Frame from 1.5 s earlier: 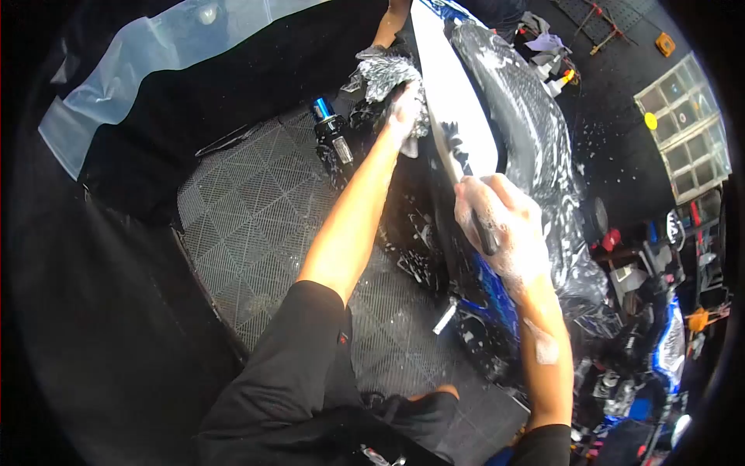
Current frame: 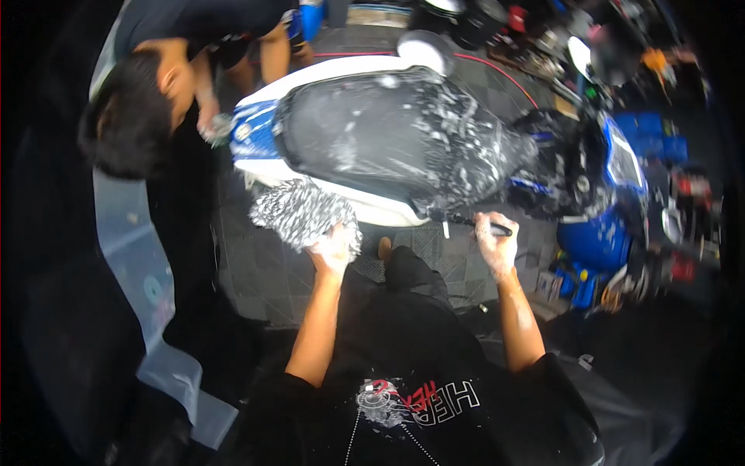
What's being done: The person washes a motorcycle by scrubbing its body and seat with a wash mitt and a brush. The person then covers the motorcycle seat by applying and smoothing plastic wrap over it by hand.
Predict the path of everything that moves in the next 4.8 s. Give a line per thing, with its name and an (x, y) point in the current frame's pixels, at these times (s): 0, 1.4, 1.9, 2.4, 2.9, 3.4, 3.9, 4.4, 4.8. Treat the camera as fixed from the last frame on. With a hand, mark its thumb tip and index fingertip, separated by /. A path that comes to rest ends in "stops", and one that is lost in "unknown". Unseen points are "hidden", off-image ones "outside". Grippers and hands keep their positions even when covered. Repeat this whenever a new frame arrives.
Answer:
shaggy grey-and-white wash mitt: (303, 214) (517, 176) (521, 146) (589, 151) (637, 170) (625, 175) (601, 200) (615, 202) (615, 173)
black detailing brush: (468, 221) (547, 259) (551, 295) (618, 229) (627, 222) (631, 220) (631, 190) (627, 167) (611, 189)
left hand: (333, 223)/(316, 208) (505, 173)/(515, 184) (530, 141)/(518, 138) (591, 137)/(588, 136) (632, 182)/(637, 169) (621, 195)/(617, 180) (604, 203)/(598, 195) (615, 208)/(611, 201) (616, 179)/(610, 174)
right hand: (477, 217)/(477, 226) (556, 265)/(550, 267) (561, 306)/(554, 305) (622, 229)/(619, 223) (629, 221)/(627, 216) (632, 219)/(629, 217) (633, 191)/(630, 191) (629, 169)/(626, 166) (613, 189)/(609, 190)

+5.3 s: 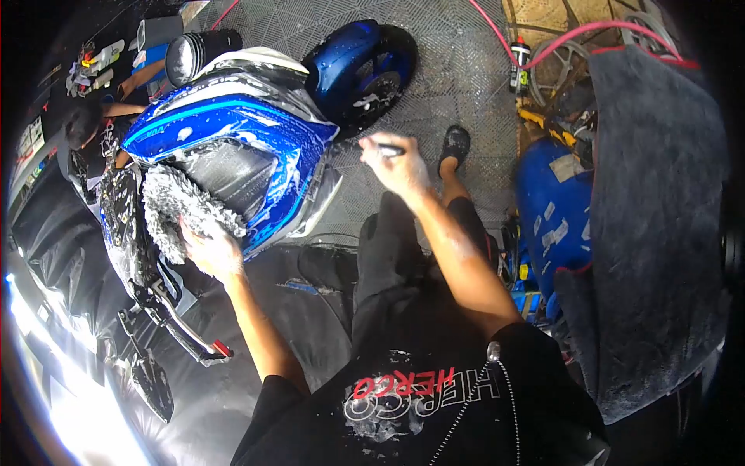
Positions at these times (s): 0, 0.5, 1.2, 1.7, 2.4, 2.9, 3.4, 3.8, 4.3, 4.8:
shaggy grey-and-white wash mitt: (190, 210) (187, 210) (175, 184) (171, 191) (205, 204) (197, 193) (203, 192) (228, 204) (180, 249) (154, 247)
black detailing brush: (367, 144) (291, 47) (189, 35) (161, 92) (167, 66) (189, 81) (177, 65) (95, 128) (71, 199) (65, 233)
left hand: (205, 219)/(181, 217) (195, 217)/(183, 222) (202, 159)/(168, 185) (183, 144)/(174, 196) (200, 190)/(207, 225) (193, 172)/(198, 224) (192, 195)/(204, 228) (226, 206)/(230, 230) (171, 248)/(187, 248) (162, 274)/(152, 260)
right hand: (363, 145)/(366, 148) (283, 54)/(285, 53) (185, 44)/(190, 44) (157, 98)/(167, 95) (160, 68)/(168, 62) (184, 83)/(191, 77) (167, 61)/(177, 60) (88, 122)/(95, 124) (69, 187)/(69, 190) (64, 226)/(63, 228)

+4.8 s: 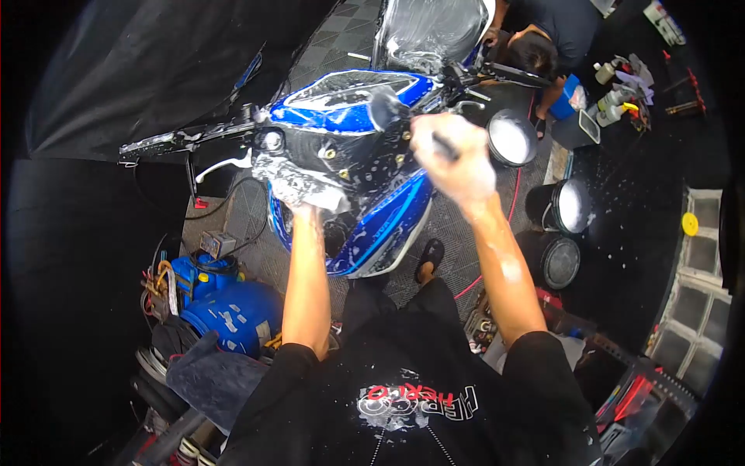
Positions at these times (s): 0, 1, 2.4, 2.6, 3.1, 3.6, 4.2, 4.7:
shaggy grey-and-white wash mitt: (303, 186) (467, 52) (303, 244) (179, 186) (160, 180) (227, 193) (326, 239) (272, 206)
black detailing brush: (413, 123) (510, 102) outside (219, 34) (203, 74) (253, 59) (306, 77) (324, 91)
left hand: (279, 166)/(296, 165) (484, 63)/(449, 19) (277, 277)/(256, 230) (163, 212)/(155, 183) (153, 188)/(143, 190) (220, 211)/(212, 209) (299, 217)/(295, 221) (295, 228)/(296, 234)
right hand: (416, 139)/(418, 133) (513, 98)/(506, 98) outside (215, 17)/(217, 30) (192, 64)/(202, 72) (238, 53)/(246, 61) (304, 79)/(304, 82) (323, 92)/(325, 92)

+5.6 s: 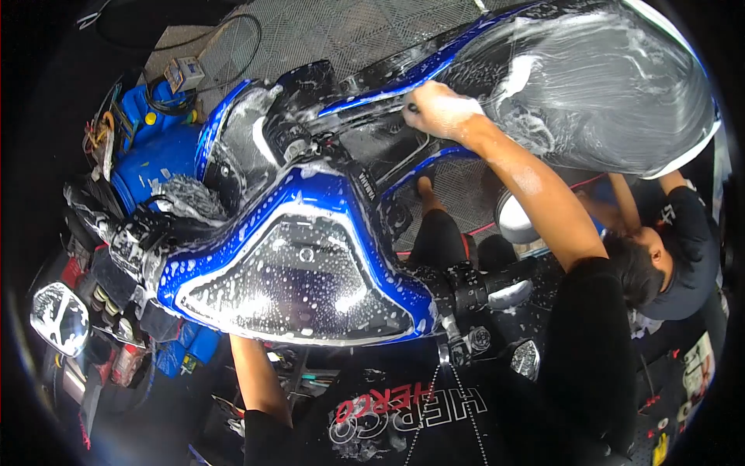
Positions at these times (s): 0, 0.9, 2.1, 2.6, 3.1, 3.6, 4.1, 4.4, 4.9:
shaggy grey-and-white wash mitt: (190, 200) hidden (281, 363) (250, 354) (199, 303) (201, 288) (212, 241) (214, 201) (200, 194)
black detailing brush: (407, 110) (556, 301) (456, 394) (375, 375) (243, 354) (225, 320) (250, 362) (203, 314) (196, 315)
left hand: (214, 269)/(220, 251) (211, 233)/(218, 212) (255, 373)/(265, 354) (229, 357)/(237, 346) (180, 301)/(191, 292) (188, 283)/(201, 280) (236, 263)/(222, 239) (222, 217)/(214, 187) (181, 204)/(196, 189)
right hand: (410, 113)/(410, 109) (557, 280)/(560, 271) (447, 395)/(452, 393) (359, 375)/(367, 369) (240, 354)/(243, 353) (223, 320)/(227, 321) (249, 364)/(250, 365) (204, 316)/(203, 315) (194, 317)/(201, 316)

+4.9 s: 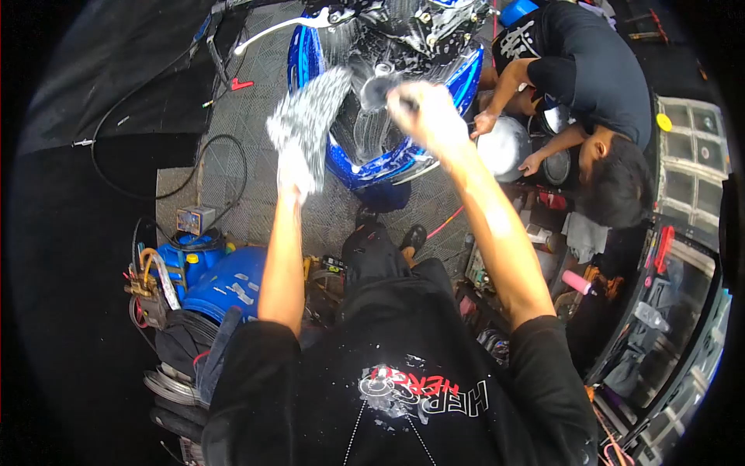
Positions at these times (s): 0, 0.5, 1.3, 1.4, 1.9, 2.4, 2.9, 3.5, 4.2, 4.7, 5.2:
shaggy grey-and-white wash mitt: (307, 120) (289, 231) (347, 67) (351, 57) (353, 73) (219, 99) (162, 45) outside outside outside outside
black detailing brush: (391, 98) (416, 89) (419, 85) (448, 81) (411, 149) (344, 156) (298, 34) outside outside hidden outside
left hand: (292, 147)/(298, 134) (280, 228)/(292, 213) (352, 72)/(341, 53) (381, 55)/(353, 29) (348, 115)/(364, 85) (216, 103)/(220, 86) (163, 39)/(168, 34) outside outside outside outside
right hand: (391, 97)/(397, 100) (409, 103)/(414, 96) (413, 87)/(414, 86) (438, 78)/(442, 77) (409, 156)/(413, 153) (336, 151)/(343, 157) (214, 132)/(222, 139) outside outside unknown

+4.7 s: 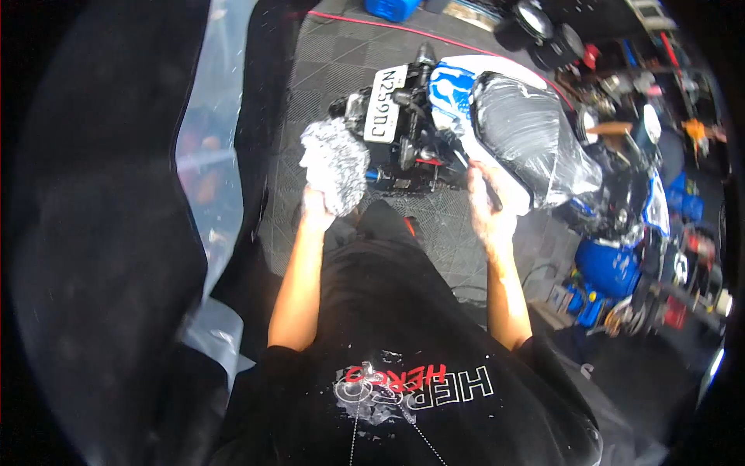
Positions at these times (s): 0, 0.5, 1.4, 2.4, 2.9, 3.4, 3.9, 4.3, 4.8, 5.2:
shaggy grey-and-white wash mitt: (335, 163) (450, 66) (487, 53) (497, 70) (547, 152) (555, 119) (570, 90) outside outside (572, 109)
black detailing brush: (475, 175) (447, 235) (525, 145) (453, 151) (450, 211) (506, 208) (609, 74) hidden hidden hidden
left hand: (316, 166)/(333, 159) (447, 78)/(452, 79) (499, 44)/(505, 57) (457, 68)/(487, 84) (544, 162)/(541, 167) (522, 104)/(549, 128) (569, 89)/(571, 91) outside outside (604, 29)/(613, 52)
right hand: (474, 175)/(477, 161) (455, 248)/(453, 248) (530, 166)/(530, 165) (451, 163)/(444, 165) (443, 226)/(436, 221) (501, 224)/(495, 221) (612, 36)/(607, 63) outside outside/(550, 10) (588, 114)/(574, 133)

